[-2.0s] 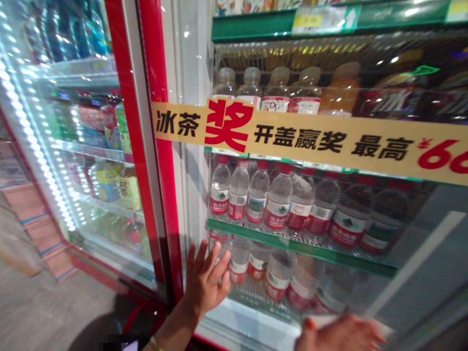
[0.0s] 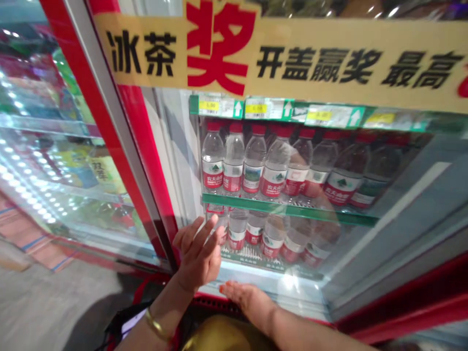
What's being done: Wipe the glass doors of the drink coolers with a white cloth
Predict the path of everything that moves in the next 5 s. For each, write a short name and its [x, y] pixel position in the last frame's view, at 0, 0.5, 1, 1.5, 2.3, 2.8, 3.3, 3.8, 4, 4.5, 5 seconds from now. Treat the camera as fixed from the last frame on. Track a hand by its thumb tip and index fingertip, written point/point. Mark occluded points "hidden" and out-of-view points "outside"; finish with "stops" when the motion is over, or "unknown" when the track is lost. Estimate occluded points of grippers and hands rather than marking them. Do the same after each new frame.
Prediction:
white cloth: hidden [289, 227] [306, 199] [349, 144] outside hidden outside outside hidden hidden hidden
left hand: [212, 241]/[221, 229] [214, 229]/[215, 211] [215, 181]/[197, 144] [215, 182]/[196, 144] [262, 45]/outside [258, 59]/outside [276, 18]/outside unknown
right hand: [233, 292]/[220, 290] [285, 238]/[310, 219] [297, 207]/[346, 174] [314, 163]/[392, 84] unknown

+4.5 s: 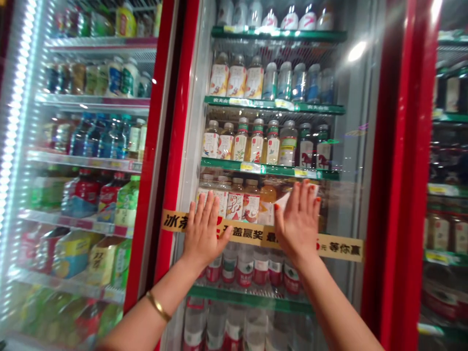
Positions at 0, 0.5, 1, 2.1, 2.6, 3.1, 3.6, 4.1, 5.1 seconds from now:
white cloth: [295, 200] [249, 202] [224, 215] [354, 164] [347, 156] [319, 140] [331, 116] [293, 108] [319, 73]
left hand: [229, 225]/[219, 198] [219, 228]/[214, 203] [214, 252]/[202, 217] unknown
right hand: [276, 210]/[299, 189] [241, 224]/[248, 199] [222, 226]/[223, 198] [328, 165]/[354, 150] [322, 155]/[351, 140] [298, 142]/[316, 124] [308, 126]/[325, 105] [286, 129]/[293, 94] [298, 90]/[323, 60]

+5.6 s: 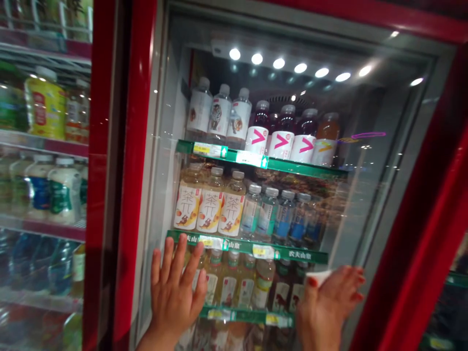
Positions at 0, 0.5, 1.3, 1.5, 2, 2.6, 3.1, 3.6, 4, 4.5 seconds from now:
white cloth: [323, 279] [328, 263] [264, 244] [330, 203] [333, 160] [256, 162] [240, 121] [253, 84] [324, 101] [238, 110]
left hand: [201, 266]/[201, 244] [201, 265]/[202, 244] [187, 259]/[182, 235] [184, 257]/[179, 231] [183, 227]/[184, 198] [206, 188]/[200, 152] [201, 160]/[200, 133] [210, 101]/[206, 74] [234, 122]/[220, 72] [232, 123]/[193, 56]
right hand: [296, 278]/[331, 264] [302, 265]/[339, 250] [250, 250]/[266, 224] [296, 209]/[339, 189] [301, 170]/[342, 145] [251, 182]/[263, 143] [231, 132]/[246, 91] [239, 85]/[249, 48] [305, 112]/[327, 83] [228, 124]/[223, 90]

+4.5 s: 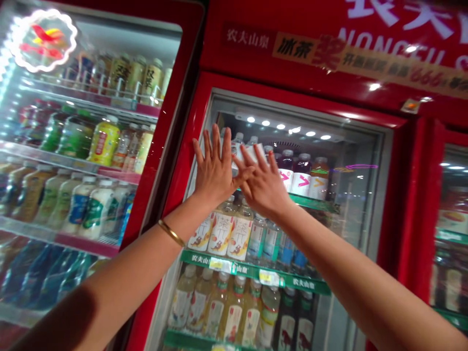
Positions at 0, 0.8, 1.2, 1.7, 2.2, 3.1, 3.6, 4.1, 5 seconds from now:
white cloth: [256, 160] [370, 179] [300, 254] [313, 308] [321, 327] [274, 288] [221, 278] [224, 295] [231, 329]
left hand: [254, 170]/[231, 130] [250, 166]/[236, 136] [237, 187]/[238, 162] [213, 289]/[214, 266] [212, 293]/[215, 272] [199, 312]/[208, 284] [179, 338]/[173, 295] [214, 278]/[205, 249] [245, 334]/[243, 309]
right hand: [249, 169]/[246, 146] [352, 173]/[373, 154] [283, 268]/[291, 243] [293, 309]/[314, 289] [297, 327]/[327, 313] [252, 296]/[266, 270] [201, 295]/[202, 265] [264, 311]/[268, 278] [311, 346]/[322, 326]

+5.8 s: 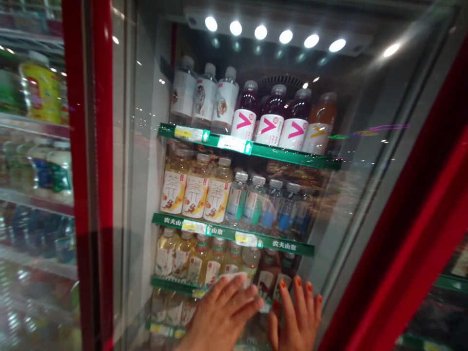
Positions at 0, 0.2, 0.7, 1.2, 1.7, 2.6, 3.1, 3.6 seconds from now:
white cloth: [235, 286] [180, 249] [187, 233] [227, 256] [218, 292] [217, 337] outside outside
left hand: [239, 299]/[255, 285] [200, 258]/[181, 236] [210, 247]/[191, 221] [237, 263]/[230, 243] [220, 295]/[216, 278] [218, 327]/[213, 314] outside/[231, 344] outside/[243, 343]
right hand: [277, 302]/[285, 287] [277, 301]/[284, 288] [277, 302]/[285, 288] [275, 295]/[296, 282] [276, 295]/[296, 284] [272, 317]/[282, 303] [265, 329]/[272, 310] [266, 338]/[265, 318]

